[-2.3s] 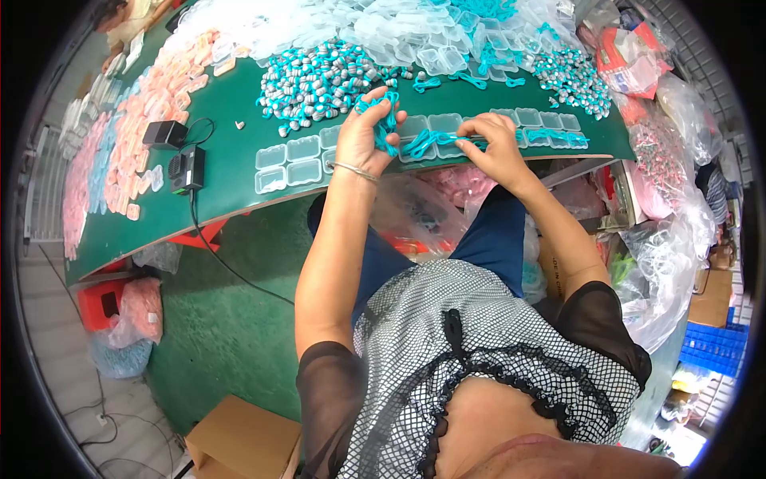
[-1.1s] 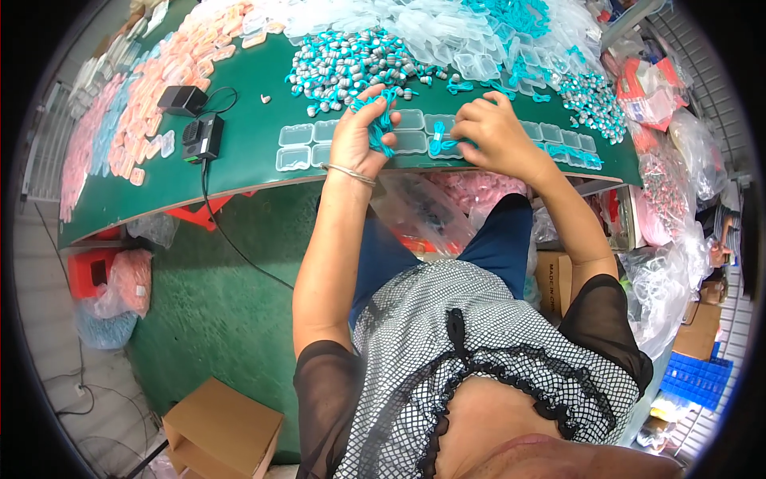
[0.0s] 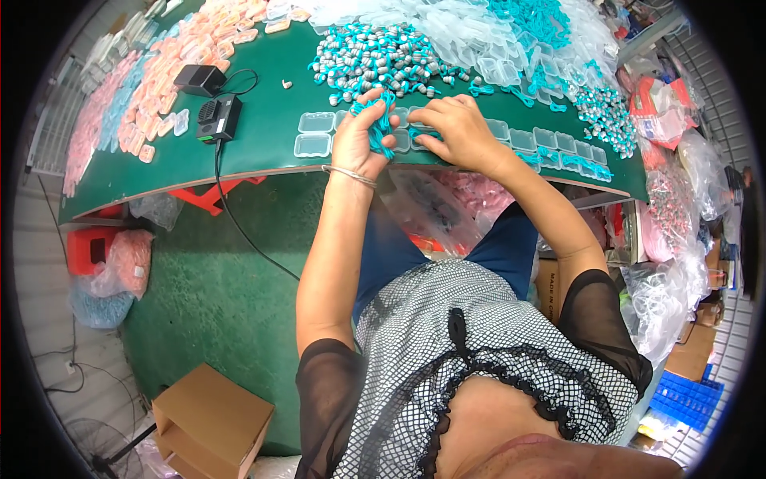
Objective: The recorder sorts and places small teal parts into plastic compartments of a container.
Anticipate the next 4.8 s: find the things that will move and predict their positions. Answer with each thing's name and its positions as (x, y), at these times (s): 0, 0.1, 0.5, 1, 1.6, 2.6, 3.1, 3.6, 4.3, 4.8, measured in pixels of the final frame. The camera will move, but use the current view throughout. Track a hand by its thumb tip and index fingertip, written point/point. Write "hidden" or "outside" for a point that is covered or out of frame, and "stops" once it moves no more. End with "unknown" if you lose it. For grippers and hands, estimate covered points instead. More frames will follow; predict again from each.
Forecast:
bunch of teal cords: (377, 123) (377, 123) (380, 125) (389, 125) (390, 124) (344, 131) (343, 135) (339, 132) (310, 143) (312, 143)
coiled teal cord: hidden hidden hidden hidden hidden (396, 123) (387, 134) (391, 140) stops
coiled teal cord: hidden hidden hidden hidden hidden hidden hidden (346, 99) (345, 141) (347, 142)
left hand: (381, 102)/(377, 89) (382, 102)/(378, 89) (383, 104)/(380, 91) (393, 103)/(390, 90) (394, 103)/(392, 90) (340, 107)/(340, 93) (343, 115)/(342, 98) (339, 103)/(336, 93) (301, 119)/(301, 102) (300, 114)/(301, 106)
right hand: (423, 136)/(419, 126) (420, 139)/(415, 126) (437, 119)/(433, 108) (472, 147)/(466, 136) (468, 141)/(466, 134) (398, 132)/(394, 114) (394, 137)/(390, 125) (352, 119)/(354, 101) (359, 142)/(359, 135) (317, 119)/(316, 108)

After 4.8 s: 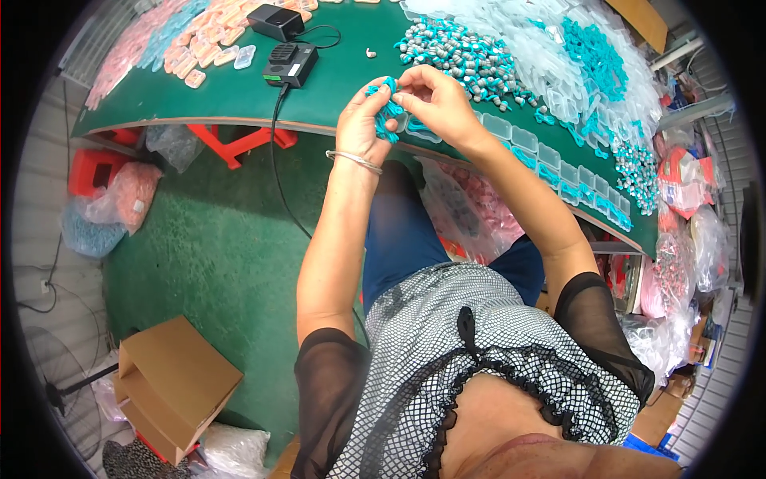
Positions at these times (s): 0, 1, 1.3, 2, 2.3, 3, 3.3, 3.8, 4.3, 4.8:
bunch of teal cords: (387, 116) (366, 114) (367, 114) (501, 93) hidden hidden hidden hidden hidden hidden
coiled teal cord: (390, 85) (378, 111) (382, 111) (394, 112) stops
teal and grey earplug: hidden hidden hidden hidden hidden hidden hidden (490, 107) (474, 101) (370, 113)
teal and grey earplug: hidden hidden hidden hidden hidden hidden hidden hidden (584, 150) (440, 124)
left hand: (385, 84)/(386, 77) (375, 117)/(370, 100) (371, 120)/(368, 104) (507, 101)/(506, 89) (562, 144)/(567, 135) (474, 102)/(470, 95) (482, 100)/(486, 96) (489, 111)/(496, 106) (474, 109)/(479, 94) (371, 118)/(370, 106)
right hand: (398, 95)/(399, 84) (392, 115)/(392, 107) (389, 112)/(393, 105) (524, 139)/(521, 134) (593, 199)/(593, 197) (605, 205)/(605, 202) (622, 183)/(622, 180) (612, 166)/(613, 163) (584, 154)/(582, 144) (442, 126)/(442, 116)

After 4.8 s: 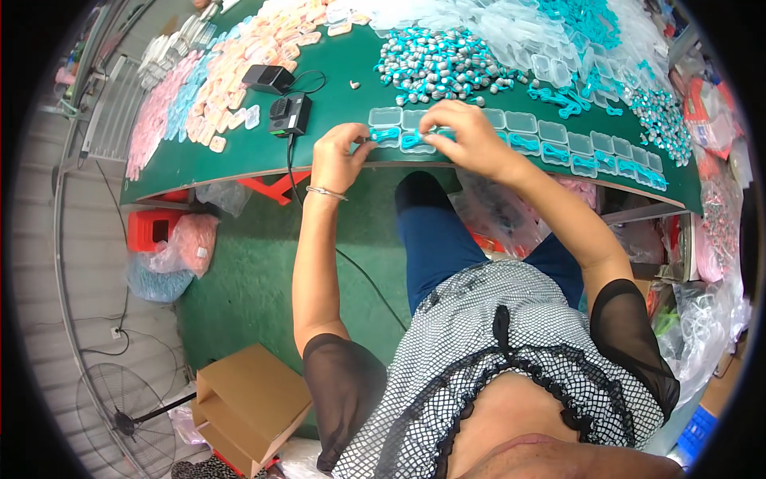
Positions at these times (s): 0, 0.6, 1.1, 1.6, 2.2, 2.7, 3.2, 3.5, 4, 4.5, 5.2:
teal and grey earplug: (426, 135) (399, 138) (382, 140) (379, 141) hidden hidden (388, 140) stops
teal and grey earplug: hidden hidden hidden hidden hidden hidden hidden hidden hidden (378, 81) (401, 124)
left hand: (370, 145)/(364, 135) (375, 144)/(377, 138) (376, 145)/(375, 137) (377, 143)/(376, 137) (377, 143)/(377, 137) (377, 144)/(376, 136) (377, 143)/(376, 135) (380, 115)/(380, 107) (381, 101)/(375, 101) (382, 84)/(374, 76) (398, 129)/(396, 122)
right hand: (430, 136)/(426, 127) (397, 137)/(398, 133) (393, 141)/(387, 132) (395, 136)/(391, 133) (393, 138)/(394, 136) (403, 139)/(393, 135) (407, 129)/(397, 127) (462, 111)/(456, 108) (580, 118)/(577, 113) (646, 135)/(639, 125) (636, 128)/(637, 119)

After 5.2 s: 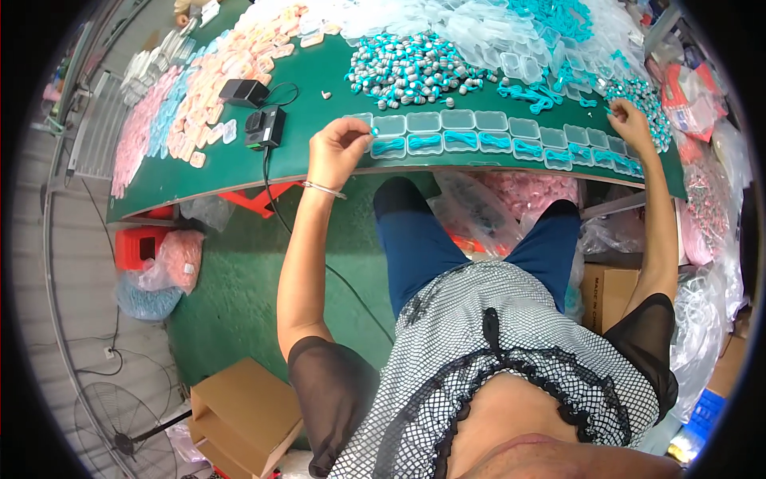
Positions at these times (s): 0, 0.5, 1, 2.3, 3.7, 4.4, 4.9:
teal and grey earplug: (372, 132) (385, 148) hidden (381, 153) stops
teal and grey earplug: (609, 111) (409, 145) hidden (387, 152) hidden hidden hidden
teal and grey earplug: hidden hidden hidden (366, 102) (424, 140) stops
teal and grey earplug: hidden hidden hidden (623, 122) (436, 138) (435, 142) (436, 146)
left hand: (369, 136)/(366, 129) (380, 151)/(384, 147) (379, 156)/(383, 153) (362, 104)/(361, 95) (420, 148)/(421, 141) (421, 152)/(419, 145) (418, 151)/(415, 144)
right hand: (612, 118)/(612, 109) (411, 149)/(415, 140) (400, 150)/(401, 143) (627, 125)/(627, 119) (447, 143)/(442, 136) (443, 145)/(438, 138) (445, 149)/(438, 142)

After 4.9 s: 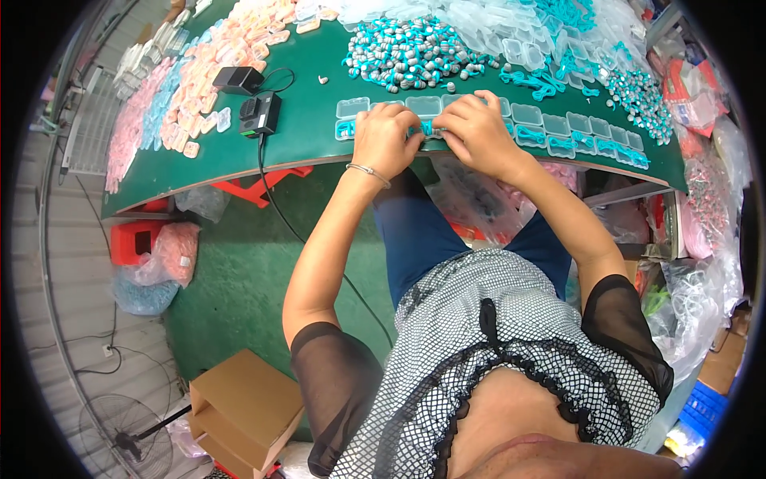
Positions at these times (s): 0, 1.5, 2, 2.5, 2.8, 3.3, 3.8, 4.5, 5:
teal and grey earplug: hidden (434, 82) (453, 112) (454, 128) (453, 128) (451, 128) (451, 128) (451, 128) hidden
teal and grey earplug: hidden hidden (552, 109) (467, 128) (465, 126) (469, 128) (469, 128) (469, 128) hidden
teal and grey earplug: hidden hidden hidden hidden hidden hidden hidden (449, 81) (471, 127)
teal and grey earplug: hidden hidden hidden hidden hidden hidden hidden (614, 100) (512, 128)
left hand: (418, 136)/(415, 129) (430, 88)/(429, 81) (445, 120)/(445, 110) (450, 130)/(451, 128) (449, 129)/(449, 130) (458, 76)/(454, 73) (449, 75)/(448, 73) (451, 82)/(448, 78) (476, 127)/(478, 119)
right hand: (446, 134)/(439, 127) (596, 101)/(604, 102) (556, 115)/(557, 106) (473, 133)/(474, 128) (473, 132)/(476, 125) (499, 129)/(498, 122) (616, 111)/(615, 108) (616, 105)/(618, 106) (517, 134)/(519, 127)

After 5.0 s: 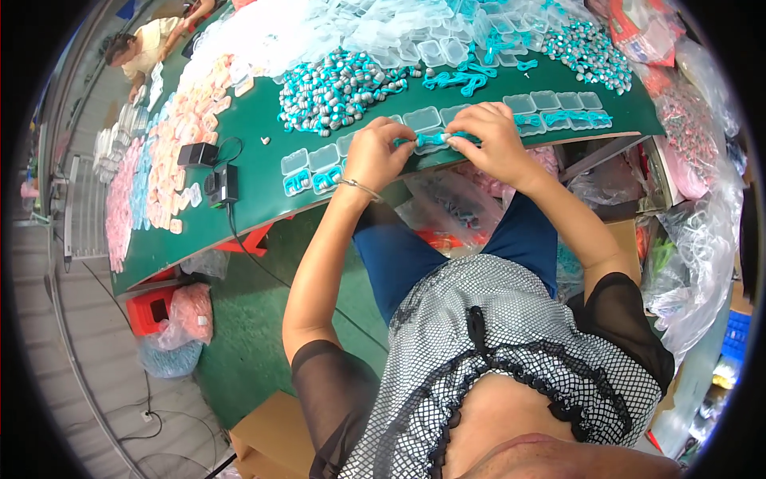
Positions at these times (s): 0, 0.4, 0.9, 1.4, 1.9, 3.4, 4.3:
teal and grey earplug: hidden hidden hidden hidden hidden (453, 125) (459, 142)
teal and grey earplug: hidden hidden hidden hidden hidden (496, 123) (470, 140)
left hand: (411, 146)/(412, 138) (417, 148)/(419, 142) (417, 143)/(419, 140) (414, 137)/(414, 135) (392, 87)/(392, 85) (449, 131)/(447, 122) (452, 146)/(456, 143)
right hand: (452, 141)/(453, 133) (442, 148)/(442, 140) (440, 143)/(441, 139) (445, 143)/(445, 138) (513, 124)/(513, 119) (502, 128)/(496, 118) (479, 146)/(478, 141)

